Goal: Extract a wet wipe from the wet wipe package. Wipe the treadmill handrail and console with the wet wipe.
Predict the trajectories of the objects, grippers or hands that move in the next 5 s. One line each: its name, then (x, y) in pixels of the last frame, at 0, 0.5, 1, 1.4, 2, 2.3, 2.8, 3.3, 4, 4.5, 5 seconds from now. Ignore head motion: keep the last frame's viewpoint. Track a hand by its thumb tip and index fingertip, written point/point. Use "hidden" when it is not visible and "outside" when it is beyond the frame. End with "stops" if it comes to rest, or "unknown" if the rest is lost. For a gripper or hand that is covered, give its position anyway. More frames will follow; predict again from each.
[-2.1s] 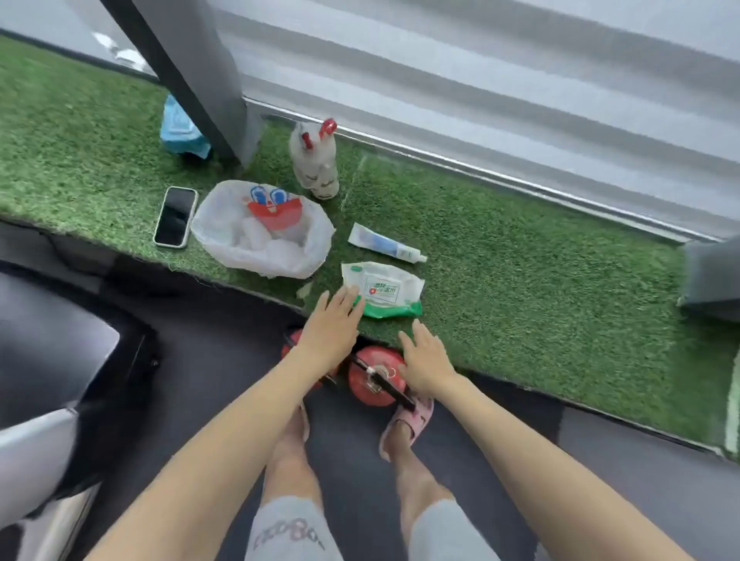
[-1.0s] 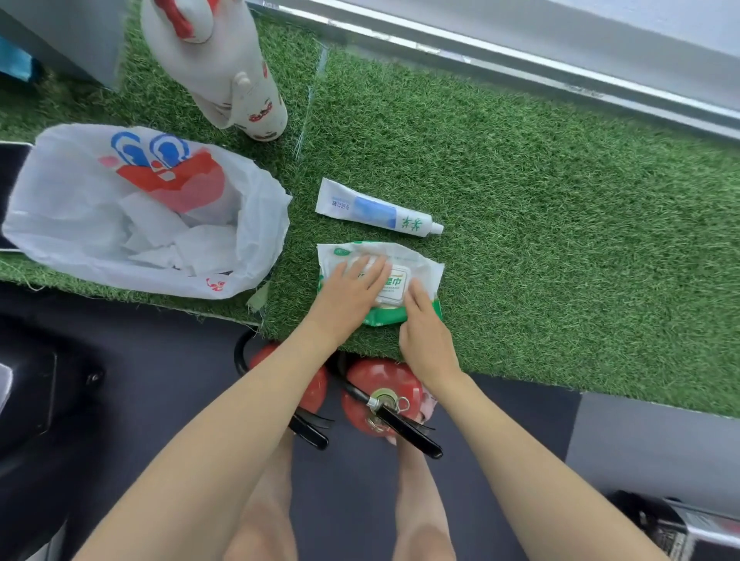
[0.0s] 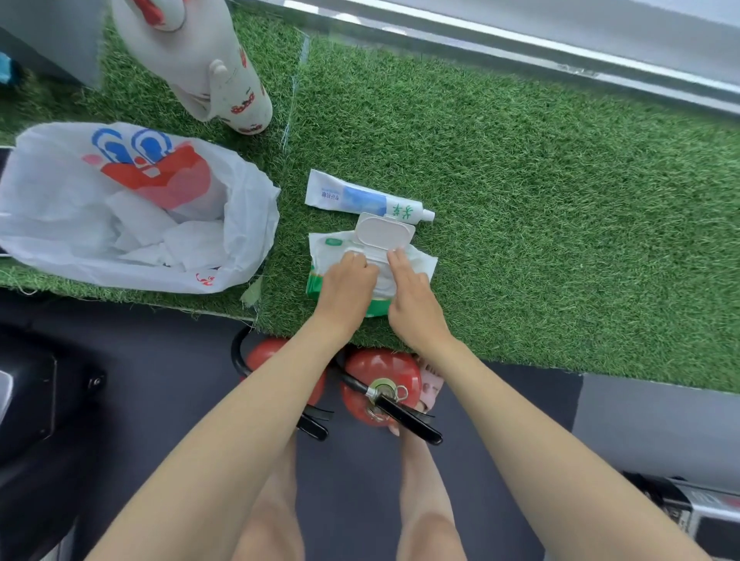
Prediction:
white and green wet wipe package with flip lid: (372, 272) (370, 270) (371, 273) (370, 273) (366, 275) (366, 277) (370, 278) (350, 297) stops
white wet wipe: hidden hidden (374, 269) (374, 274) (342, 254) (318, 259) (323, 260) (306, 295) hidden hidden hidden
left hand: (350, 294)/(359, 298) (350, 308)/(357, 303) (369, 265)/(372, 269) (382, 288)/(376, 272) (340, 236)/(333, 235) (309, 236)/(311, 241) (312, 243)/(329, 245) (306, 299)/(329, 291) unknown
right hand: (405, 301)/(392, 250) (401, 303)/(392, 251) (387, 293)/(388, 252) (391, 294)/(388, 252) (412, 273)/(415, 222) (400, 261)/(404, 212) (378, 328)/(364, 280) (316, 290)/(305, 277) unknown

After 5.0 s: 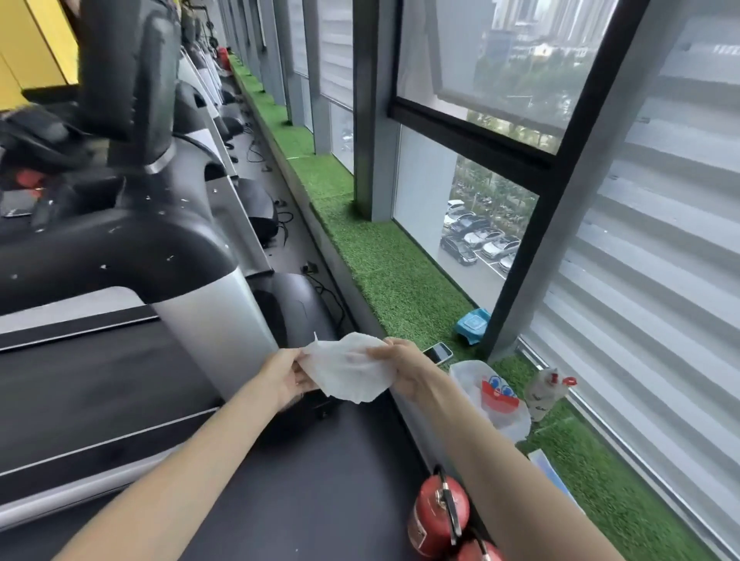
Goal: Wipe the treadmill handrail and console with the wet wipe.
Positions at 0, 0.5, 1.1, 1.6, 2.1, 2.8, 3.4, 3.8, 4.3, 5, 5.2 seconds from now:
white wet wipe: (348, 367) (161, 338) (30, 346) (68, 331) (50, 305) (35, 270) (20, 259) (13, 246) (32, 248) (49, 255) (54, 256)
left hand: (305, 358)/(314, 356) (134, 307)/(128, 313) (17, 308)/(25, 309) outside/(58, 314) (12, 292)/(3, 277) outside outside outside (16, 235)/(36, 242) (12, 259)/(12, 255) (9, 259)/(14, 258)
right hand: (360, 357)/(375, 352) (196, 345)/(192, 330) (32, 302)/(37, 313) (81, 270)/(94, 289) (90, 298)/(105, 261) (74, 254)/(62, 240) (68, 235)/(50, 235) (22, 224)/(37, 228) (82, 193)/(38, 224) (72, 238)/(48, 234) (83, 211)/(54, 226)

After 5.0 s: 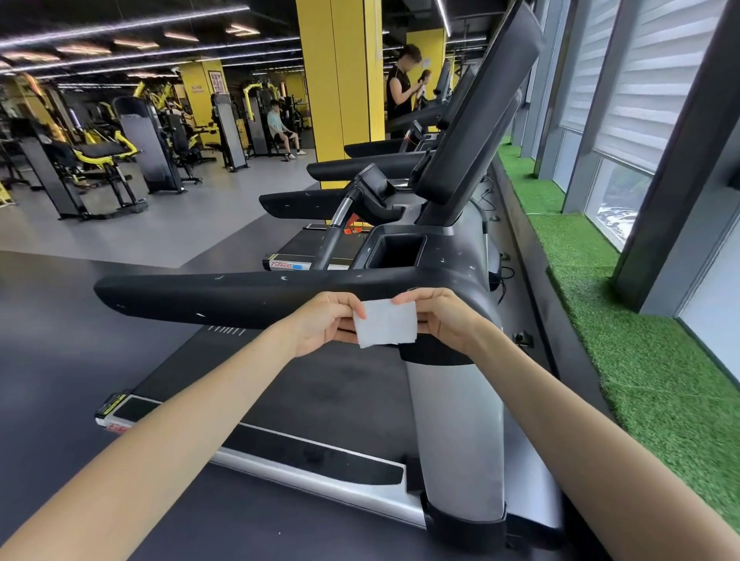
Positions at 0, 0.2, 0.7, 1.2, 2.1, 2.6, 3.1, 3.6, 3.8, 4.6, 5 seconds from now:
white wet wipe: (385, 323) (386, 323) (402, 305) (430, 306) (423, 269) (435, 255) (443, 257) (448, 261) (433, 247) (430, 245) (431, 260)
left hand: (357, 317)/(364, 320) (354, 315)/(363, 321) (398, 292)/(374, 282) (416, 299)/(409, 265) (423, 270)/(427, 267) (422, 252)/(441, 255) (418, 258)/(447, 261) (423, 263)/(454, 271) (413, 256)/(445, 254) (407, 251)/(440, 248) (410, 261)/(438, 270)
right hand: (405, 309)/(391, 303) (420, 284)/(392, 292) (409, 292)/(411, 293) (447, 298)/(440, 295) (432, 262)/(431, 262) (447, 277)/(450, 280) (453, 274)/(452, 278) (454, 274)/(453, 273) (455, 279)/(458, 268) (454, 281)/(468, 271) (454, 281)/(468, 272)

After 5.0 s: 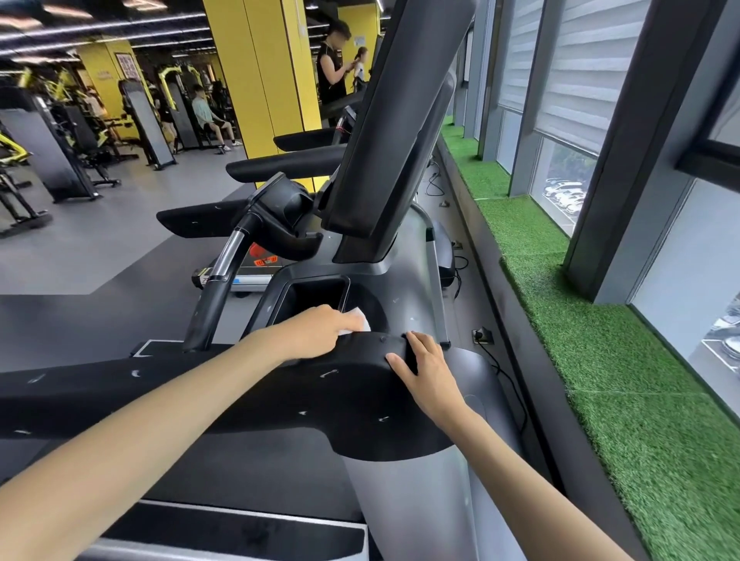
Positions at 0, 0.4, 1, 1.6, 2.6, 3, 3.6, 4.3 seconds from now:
white wet wipe: (355, 320) (356, 320) (362, 300) (383, 309) (387, 298) (380, 284) (373, 284) (394, 289)
left hand: (326, 325)/(367, 334) (319, 328)/(364, 327) (332, 305)/(369, 300) (351, 314)/(394, 307) (353, 306)/(399, 299) (349, 292)/(390, 282) (344, 290)/(382, 282) (364, 297)/(408, 296)
right hand: (389, 351)/(408, 328) (390, 352)/(409, 327) (395, 355)/(430, 325) (401, 360)/(431, 336) (400, 362)/(438, 341) (402, 362)/(437, 336) (403, 362)/(436, 336) (409, 388)/(425, 353)

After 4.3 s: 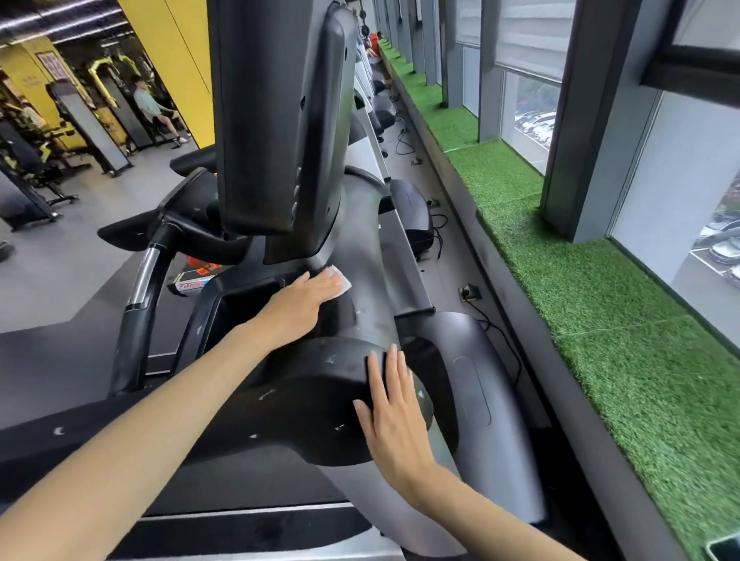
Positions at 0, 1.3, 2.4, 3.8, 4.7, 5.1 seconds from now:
white wet wipe: (335, 282) (354, 305) (336, 325) (402, 354) (378, 319) (354, 294)
left hand: (303, 297)/(352, 287) (331, 312)/(369, 310) (322, 326)/(355, 331) (371, 328)/(400, 363) (346, 312)/(385, 322) (323, 300)/(362, 304)
right hand: (359, 393)/(374, 350) (386, 397)/(384, 372) (407, 408)/(389, 367) (405, 393)/(384, 373) (401, 419)/(387, 370) (357, 369)/(365, 334)

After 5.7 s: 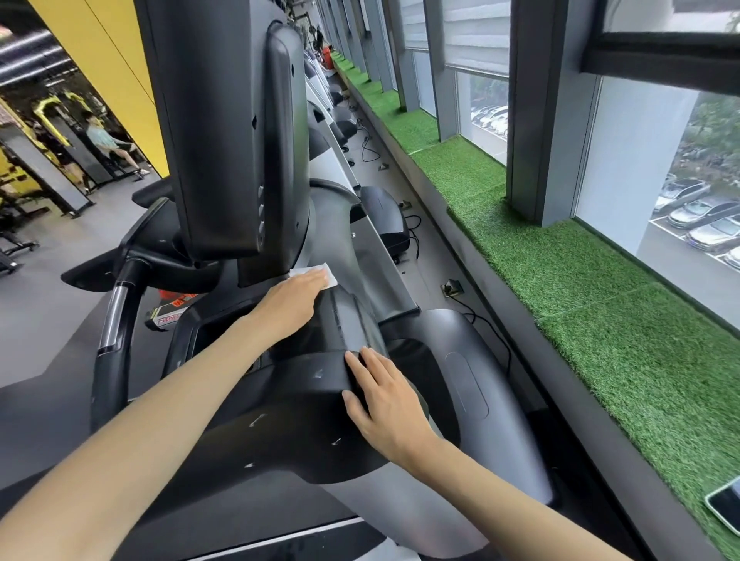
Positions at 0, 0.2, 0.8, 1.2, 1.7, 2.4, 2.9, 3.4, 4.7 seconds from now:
white wet wipe: (316, 276) (341, 277) (323, 279) (310, 318) (266, 323) (268, 333) (214, 315) (182, 327) (167, 400)
left hand: (302, 290)/(329, 285) (341, 285)/(345, 291) (335, 304)/(345, 296) (305, 339)/(326, 320) (252, 338)/(278, 314) (224, 367)/(280, 317) (187, 339)/(225, 299) (145, 351)/(198, 319) (111, 419)/(179, 399)
right hand: (345, 389)/(351, 356) (347, 389)/(351, 355) (352, 387)/(353, 356) (354, 383)/(351, 358) (352, 380)/(351, 358) (321, 380)/(314, 357) (213, 408)/(213, 390) (204, 393)/(215, 403) (197, 408)/(216, 395)

